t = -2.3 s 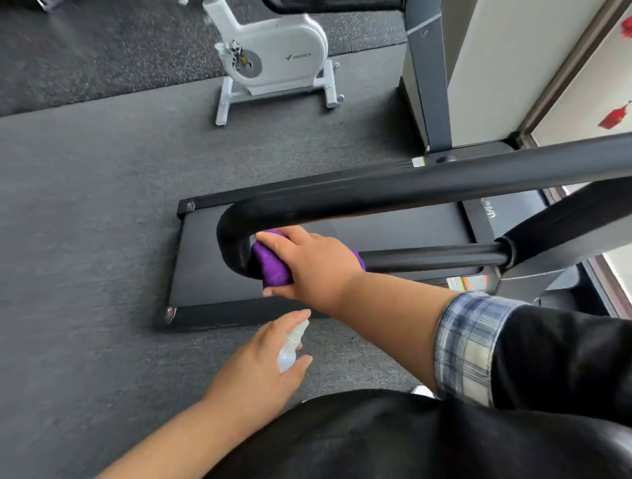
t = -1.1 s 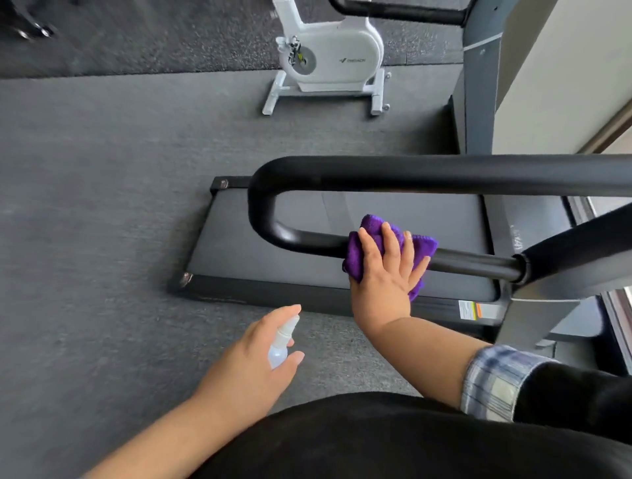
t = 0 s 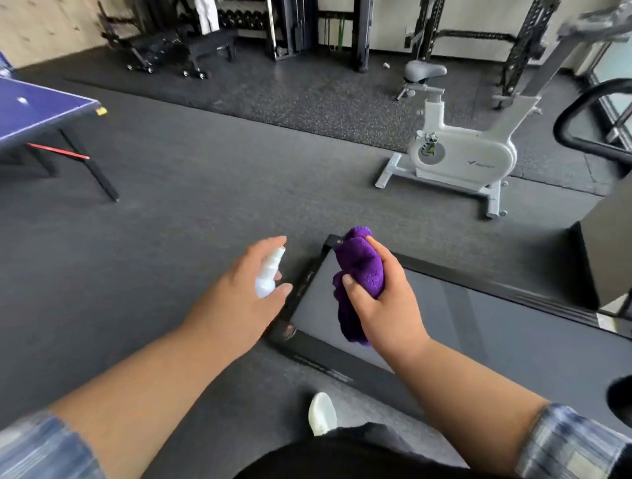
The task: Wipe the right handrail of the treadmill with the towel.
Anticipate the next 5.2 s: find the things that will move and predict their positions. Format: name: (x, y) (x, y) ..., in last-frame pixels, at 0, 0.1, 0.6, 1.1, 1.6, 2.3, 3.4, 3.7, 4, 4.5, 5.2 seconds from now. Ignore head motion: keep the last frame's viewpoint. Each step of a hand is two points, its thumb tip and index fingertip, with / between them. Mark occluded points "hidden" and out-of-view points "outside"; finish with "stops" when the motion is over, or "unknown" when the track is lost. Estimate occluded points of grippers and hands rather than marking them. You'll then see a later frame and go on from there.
purple towel: (357, 281) (327, 247) (211, 133) (158, 105) (227, 74) (337, 59) (503, 68) (551, 71) (593, 65) outside outside
small white spray bottle: (268, 276) (248, 234) (153, 145) (138, 96) (224, 70) (332, 45) (508, 44) (567, 53) (621, 53) outside outside
left hand: (287, 288)/(285, 245) (266, 246)/(261, 204) (171, 155)/(157, 122) (150, 106)/(144, 78) (227, 79)/(237, 61) (334, 51)/(341, 38) (506, 51)/(523, 37) (560, 59)/(582, 47) (613, 56)/outside outside outside
right hand: (346, 279)/(358, 237) (316, 243)/(324, 207) (214, 134)/(197, 103) (158, 107)/(159, 86) (218, 59)/(244, 66) (344, 51)/(354, 49) (514, 58)/(530, 64) (563, 64)/(582, 65) (603, 57)/(625, 63) outside outside

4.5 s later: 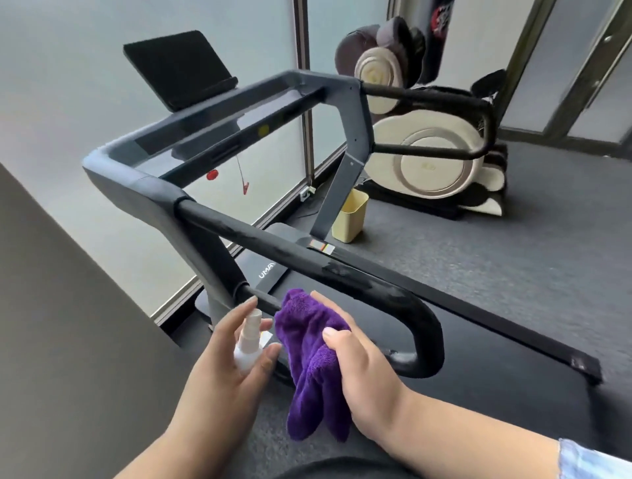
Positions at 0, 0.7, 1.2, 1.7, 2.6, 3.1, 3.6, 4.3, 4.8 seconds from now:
purple towel: (312, 362) (316, 367) (386, 269) (354, 274) (249, 239) (198, 214) (209, 214) (203, 212) (189, 209)
small white spray bottle: (248, 346) (272, 310) (292, 316) (313, 315) (245, 312) (176, 292) (127, 272) (122, 268) (126, 263)
left hand: (278, 356)/(258, 307) (291, 340)/(296, 283) (314, 344)/(317, 290) (339, 324)/(337, 276) (274, 309)/(243, 272) (202, 291)/(173, 254) (151, 276)/(130, 237) (149, 275)/(123, 235) (152, 267)/(131, 226)
right hand: (324, 335)/(305, 303) (347, 351)/(339, 309) (338, 267)/(365, 235) (352, 289)/(377, 259) (248, 251)/(259, 212) (196, 228)/(212, 197) (202, 232)/(221, 197) (195, 231)/(215, 198) (173, 230)/(200, 193)

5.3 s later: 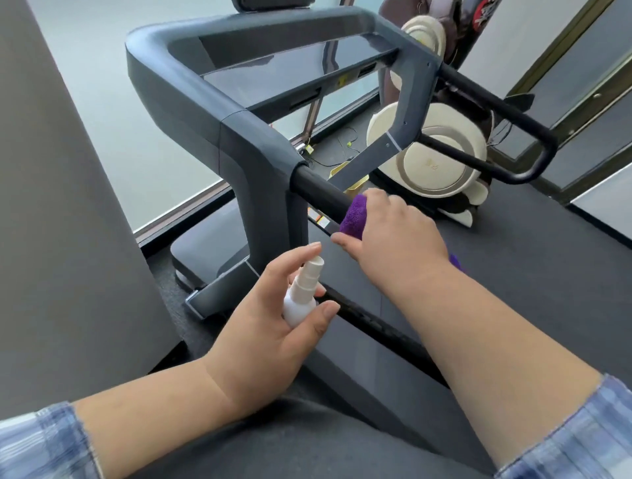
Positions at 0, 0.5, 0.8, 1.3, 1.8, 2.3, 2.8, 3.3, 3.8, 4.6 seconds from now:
purple towel: (355, 215) (314, 182) (382, 230) (516, 328) (575, 382) (557, 403) (568, 390) (585, 384) (540, 335) (399, 245)
small white spray bottle: (301, 294) (343, 313) (437, 371) (615, 470) outside outside outside outside (532, 455) (373, 338)
left hand: (331, 305)/(319, 246) (371, 329)/(367, 267) (459, 387)/(471, 330) outside outside outside outside outside/(628, 473) (551, 467)/(560, 406) (398, 361)/(411, 299)
right hand: (333, 234)/(372, 204) (295, 199)/(322, 165) (362, 249)/(388, 215) (501, 343)/(518, 299) (562, 397)/(573, 354) (562, 415)/(557, 363) (543, 407)/(577, 362) (589, 393)/(601, 342) (477, 321)/(497, 270) (389, 238)/(404, 195)

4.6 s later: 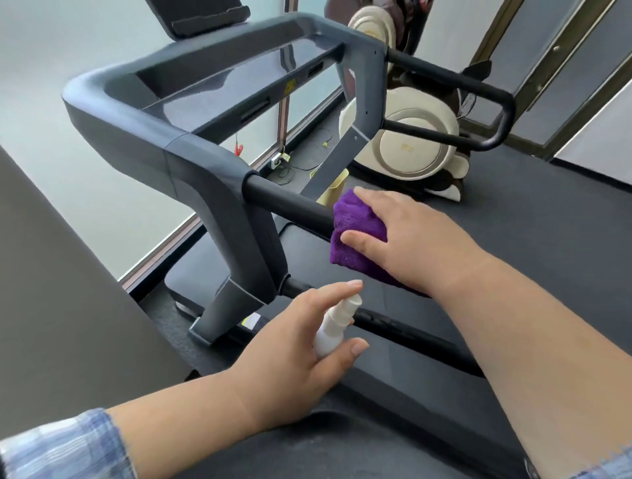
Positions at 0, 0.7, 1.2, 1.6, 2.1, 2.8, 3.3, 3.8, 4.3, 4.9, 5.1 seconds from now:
purple towel: (357, 232) (257, 188) (262, 193) (251, 187) (317, 214) (351, 221) (416, 255) (459, 273) (466, 283) (500, 293) (520, 303)
small white spray bottle: (334, 328) (290, 315) (239, 314) (268, 330) (312, 338) (276, 325) (349, 339) (331, 332) (367, 348) (377, 362) (411, 373)
left hand: (364, 345)/(362, 283) (320, 332)/(314, 273) (272, 325)/(258, 267) (302, 340)/(286, 282) (340, 354)/(337, 296) (302, 342)/(294, 283) (365, 357)/(376, 298) (349, 353)/(361, 294) (390, 375)/(391, 307) (391, 393)/(408, 331) (423, 403)/(452, 346)
right hand: (343, 228)/(355, 183) (242, 203)/(261, 159) (245, 197)/(278, 182) (229, 206)/(267, 174) (296, 225)/(331, 207) (250, 198)/(284, 185) (362, 255)/(394, 230) (355, 234)/(384, 233) (399, 268)/(424, 246) (398, 267)/(421, 238) (443, 298)/(471, 258)

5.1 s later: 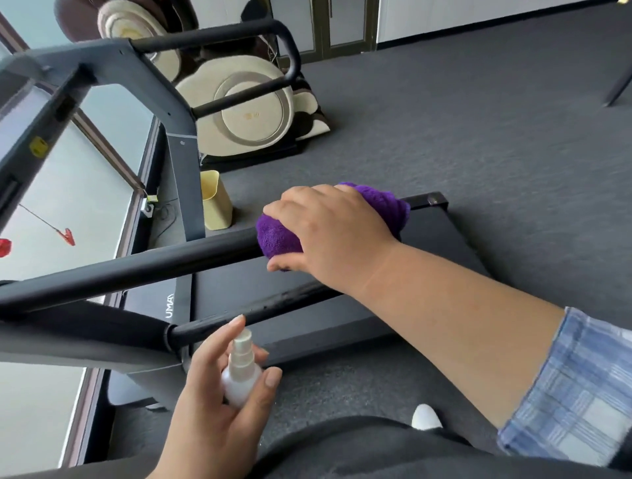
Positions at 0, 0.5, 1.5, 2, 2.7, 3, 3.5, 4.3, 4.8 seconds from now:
purple towel: (331, 219) (361, 217) (396, 195) (388, 226) (300, 221) (216, 243) (111, 263) (165, 253) (93, 342)
small white spray bottle: (241, 371) (312, 345) (402, 304) (414, 316) (220, 354) (117, 377) outside outside (18, 297)
left hand: (285, 378)/(253, 323) (338, 349)/(311, 295) (417, 310)/(395, 257) (436, 315)/(402, 269) (262, 348)/(214, 304) (162, 369)/(106, 330) (45, 409)/outside outside (48, 302)/(16, 264)
right hand: (267, 264)/(272, 209) (345, 242)/(357, 192) (410, 191)/(393, 166) (391, 229)/(377, 196) (208, 264)/(211, 226) (105, 288)/(126, 252) outside (150, 270)/(163, 220) (103, 324)/(113, 312)

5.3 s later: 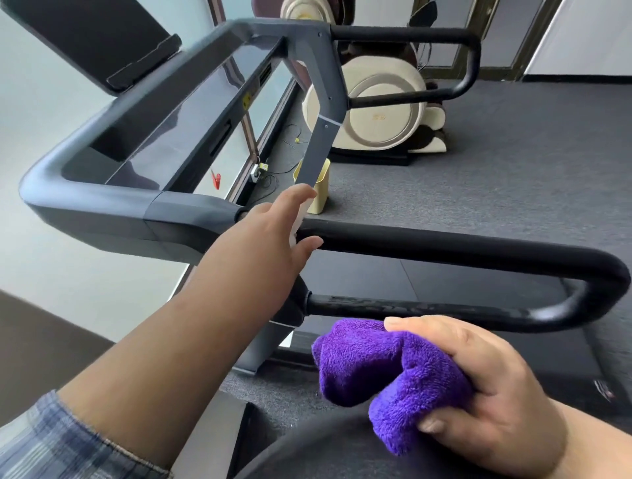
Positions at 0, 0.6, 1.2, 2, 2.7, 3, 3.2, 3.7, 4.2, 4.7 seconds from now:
purple towel: (392, 375) (619, 336) outside outside (597, 262) (511, 249) (507, 250) (606, 258) (592, 266) (592, 283)
small white spray bottle: (299, 217) (426, 234) (564, 252) outside (612, 386) (599, 366) (607, 359) (559, 386) outside outside
left hand: (319, 237)/(311, 193) (444, 253)/(441, 209) (575, 276)/(575, 230) outside outside/(614, 335) (621, 375)/(604, 319) outside/(607, 313) (576, 397)/(555, 334) outside outside
right hand: (421, 392)/(391, 309) outside/(608, 329) outside outside (613, 287)/(571, 229) (504, 270)/(500, 220) (512, 262)/(497, 222) (605, 268)/(587, 219) (583, 251)/(554, 243) (585, 313)/(587, 252)

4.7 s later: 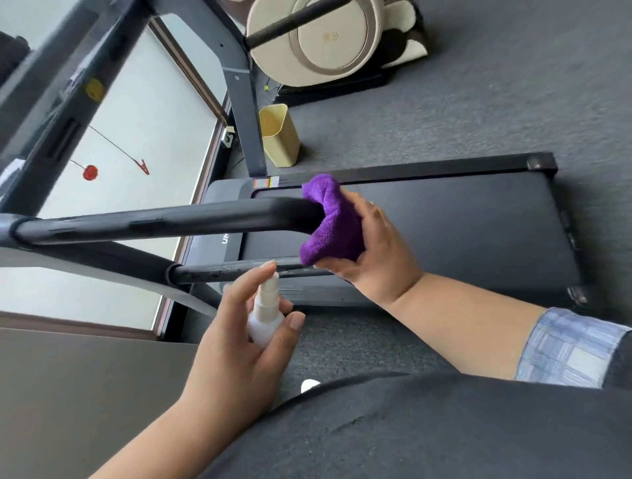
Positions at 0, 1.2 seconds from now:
purple towel: (332, 223) (349, 243)
small white spray bottle: (265, 314) (273, 343)
left hand: (296, 322)/(273, 268) (308, 344)/(283, 292)
right hand: (312, 257)/(338, 190) (323, 259)/(353, 203)

